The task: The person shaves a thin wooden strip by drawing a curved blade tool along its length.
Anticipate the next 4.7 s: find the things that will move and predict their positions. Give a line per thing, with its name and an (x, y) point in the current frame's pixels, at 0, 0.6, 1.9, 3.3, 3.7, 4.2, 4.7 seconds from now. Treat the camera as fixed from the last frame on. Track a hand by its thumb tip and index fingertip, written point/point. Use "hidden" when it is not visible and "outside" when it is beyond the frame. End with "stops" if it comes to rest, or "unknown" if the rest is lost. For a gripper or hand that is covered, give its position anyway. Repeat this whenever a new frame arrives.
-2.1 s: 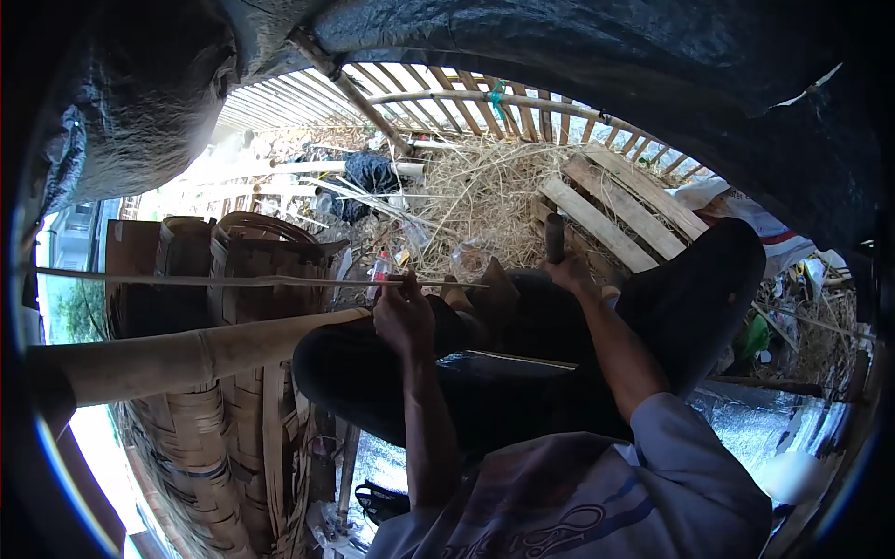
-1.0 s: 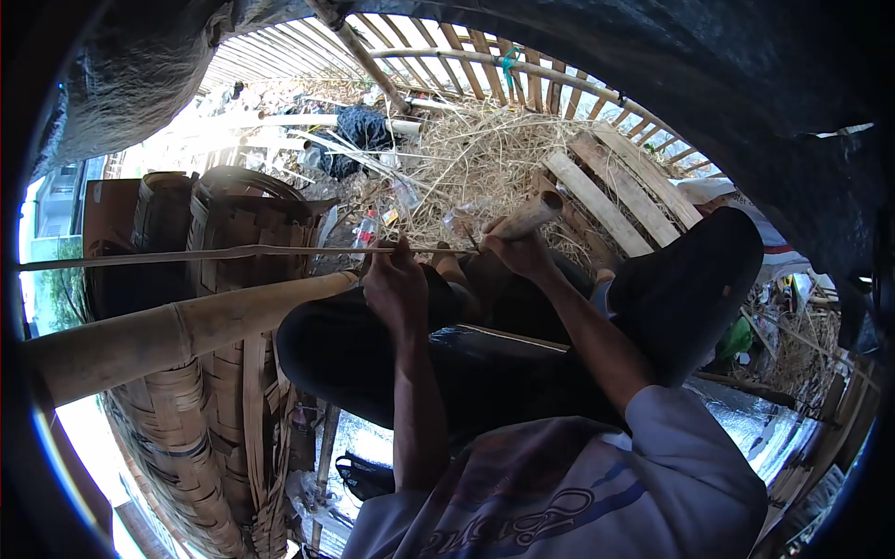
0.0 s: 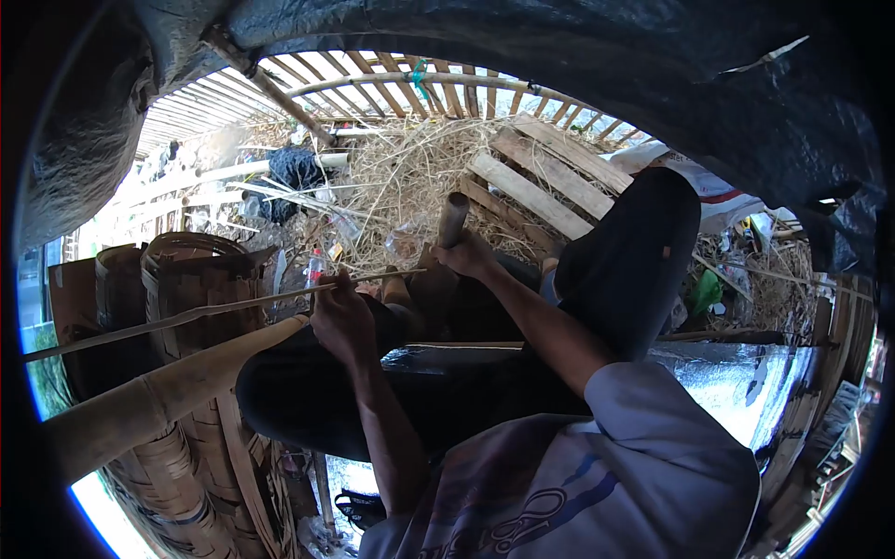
thin bamboo strip: (203, 310) (209, 298) (198, 333) (197, 333) (205, 337) (202, 340) (202, 330)
left hand: (343, 271)/(339, 281) (347, 265)/(342, 277) (328, 282)/(329, 292) stops
right hand: (436, 250)/(446, 251) (439, 254)/(446, 254) (425, 242)/(428, 244) (431, 243)/(434, 243) (428, 241)/(432, 244) (431, 243)/(436, 245) (434, 231)/(440, 234)

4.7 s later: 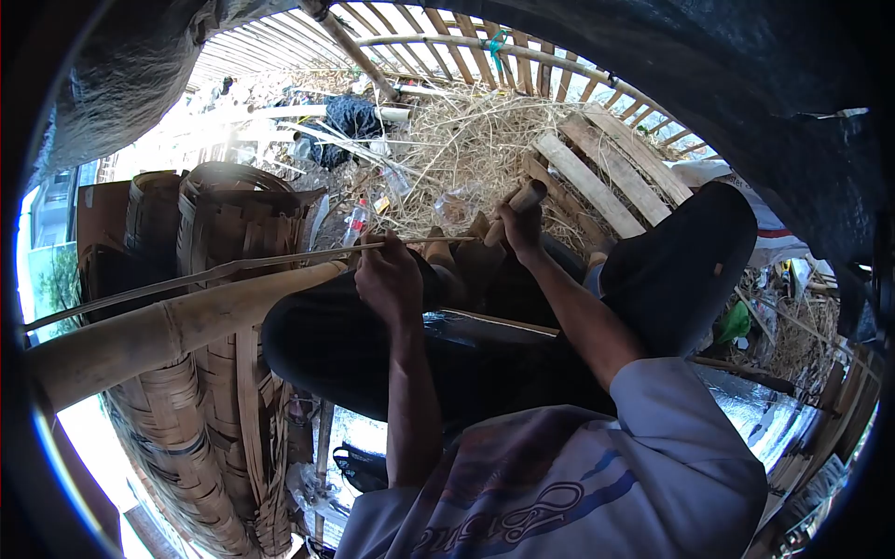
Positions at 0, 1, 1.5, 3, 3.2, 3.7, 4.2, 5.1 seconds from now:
thin bamboo strip: (238, 263) (235, 260) (241, 253) (211, 267) (219, 222) (242, 240) stops
wooden-handled curved knife: (516, 207) (512, 199) (505, 212) (543, 209) (556, 195) (523, 208) (540, 209) (534, 218)
left hand: (388, 233)/(383, 243) (392, 232)/(387, 242) (394, 228)/(391, 239) (371, 223)/(370, 235) (395, 221)/(387, 231) (394, 228)/(388, 240) stops
right hand: (497, 202)/(502, 206) (491, 191)/(497, 197) (484, 209)/(491, 211) (525, 204)/(532, 205) (545, 181)/(550, 184) (502, 208)/(510, 206) (523, 208)/(528, 205) (515, 228)/(515, 223)

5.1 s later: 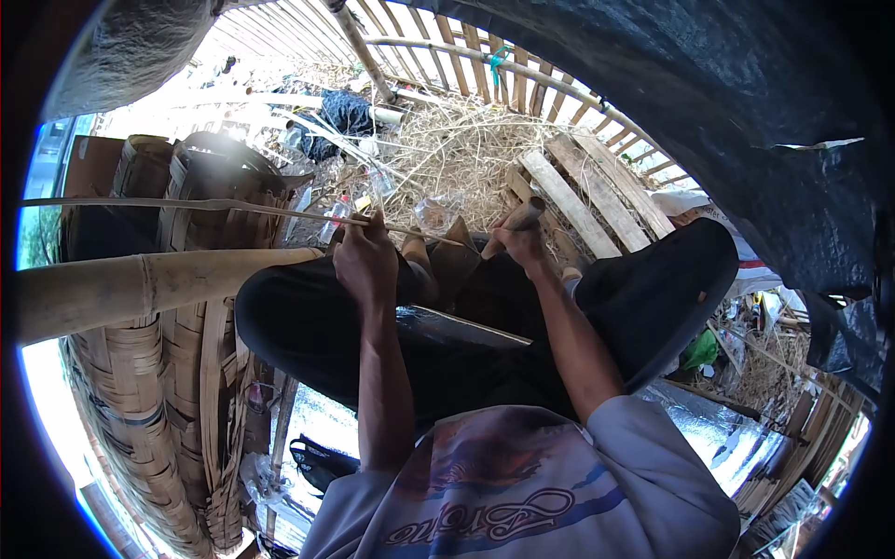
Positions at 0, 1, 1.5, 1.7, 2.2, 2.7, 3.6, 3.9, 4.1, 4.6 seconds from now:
thin bamboo strip: (228, 203) (232, 197) (231, 197) (233, 196) (231, 215) (227, 234) stops
wooden-handled curved knife: (513, 224) (525, 216) (532, 213) (537, 202) (511, 207) (505, 202) (509, 195) (506, 202) (493, 210) (502, 194)
right hand: (494, 231)/(495, 227) (507, 219)/(512, 214) (514, 215)/(517, 212) (519, 207)/(525, 201) (489, 204)/(499, 204) (484, 200)/(490, 201) (487, 182)/(500, 185) (479, 191)/(493, 193) (463, 200)/(477, 202) (471, 188)/(484, 189)

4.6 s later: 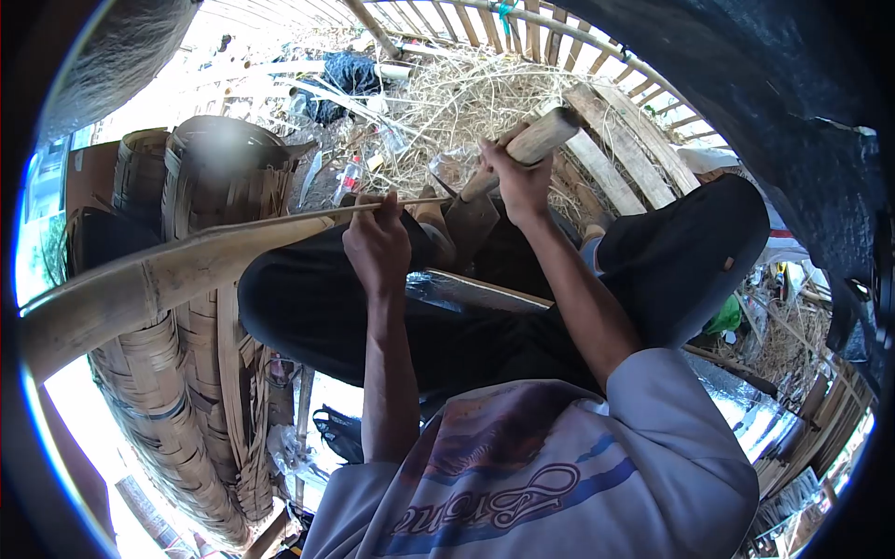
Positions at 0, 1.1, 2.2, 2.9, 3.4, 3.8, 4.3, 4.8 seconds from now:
thin bamboo strip: (217, 229) (214, 224) (216, 227) (234, 257) (230, 246) (232, 244) (219, 233) (220, 236)
wooden-handled curved knife: (517, 152) (504, 168) (527, 155) (511, 169) (507, 163) (505, 166) (546, 153) (528, 159)
right hand: (481, 146)/(496, 147) (481, 163)/(493, 164) (495, 140)/(508, 146) (468, 158)/(487, 163) (473, 154)/(490, 162) (475, 160)/(488, 168) (526, 150)/(527, 155) (505, 150)/(509, 157)

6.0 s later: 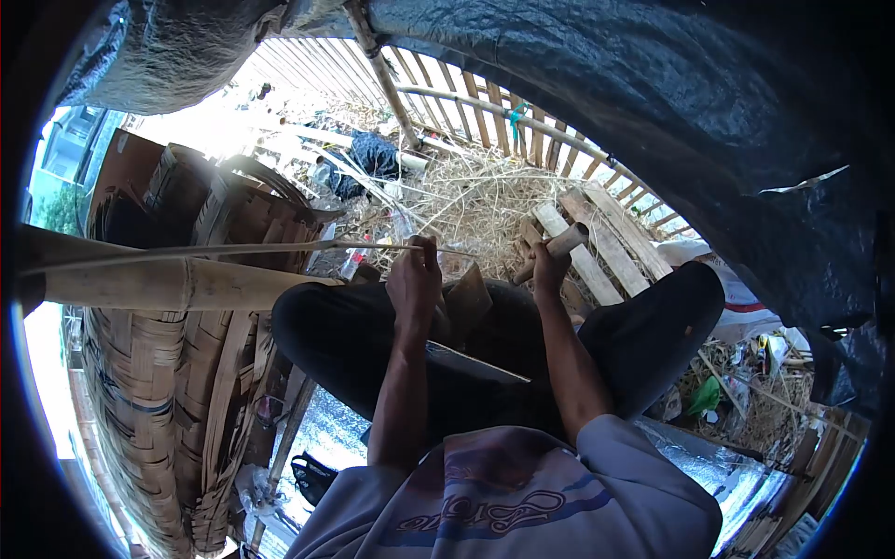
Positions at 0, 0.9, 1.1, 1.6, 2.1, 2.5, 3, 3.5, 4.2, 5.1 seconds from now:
thin bamboo strip: (266, 247) (288, 144) (353, 143) (394, 127) (339, 133) (355, 176) (409, 198) (379, 233) (386, 223) (400, 229)
wooden-handled curved knife: (550, 252) (544, 258) (551, 252) (541, 279) (645, 263) (613, 259) (613, 256) (601, 300) (521, 358) (522, 362)
left hand: (429, 238)/(424, 247) (526, 254)/(524, 254) (510, 220)/(511, 231) (451, 181)/(457, 192) (346, 131)/(349, 116) (377, 207)/(380, 187) (472, 358)/(491, 330) (440, 359)/(455, 350) (413, 326)/(427, 326) (417, 327)/(432, 327)
right hand: (536, 243)/(539, 248) (520, 277)/(525, 270) (528, 273)/(536, 263) (520, 309)/(508, 267) (670, 245)/(661, 240) (621, 233)/(621, 236) (627, 231)/(626, 233) (655, 289)/(642, 282) (560, 415)/(560, 371) (559, 425)/(559, 380)

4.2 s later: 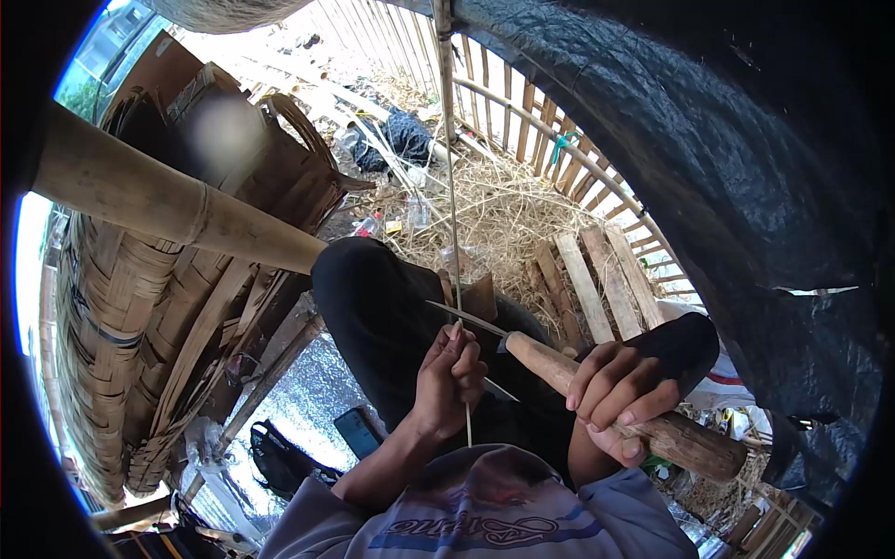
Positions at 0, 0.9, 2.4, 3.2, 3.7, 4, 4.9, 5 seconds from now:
thin bamboo strip: (453, 217) (464, 227) (459, 242) (460, 245) (495, 259) (504, 258) (529, 292) (531, 292)
wooden-handled curved knife: (601, 394) (600, 398) (541, 423) (530, 417) (546, 377) (525, 371) (528, 379) (525, 382)
left hand: (453, 331)/(468, 334) (455, 332)/(472, 337) (457, 332)/(470, 340) (455, 329)/(468, 337) (478, 341)/(482, 357) (479, 347)/(481, 362) (453, 409)/(454, 423) (450, 414)/(450, 429)
right hand: (628, 450)/(633, 411) (624, 458)/(631, 418) (536, 478)/(542, 462) (512, 466)/(524, 446) (515, 407)/(526, 390) (497, 396)/(504, 385) (492, 398)/(506, 382) (489, 404)/(504, 389)

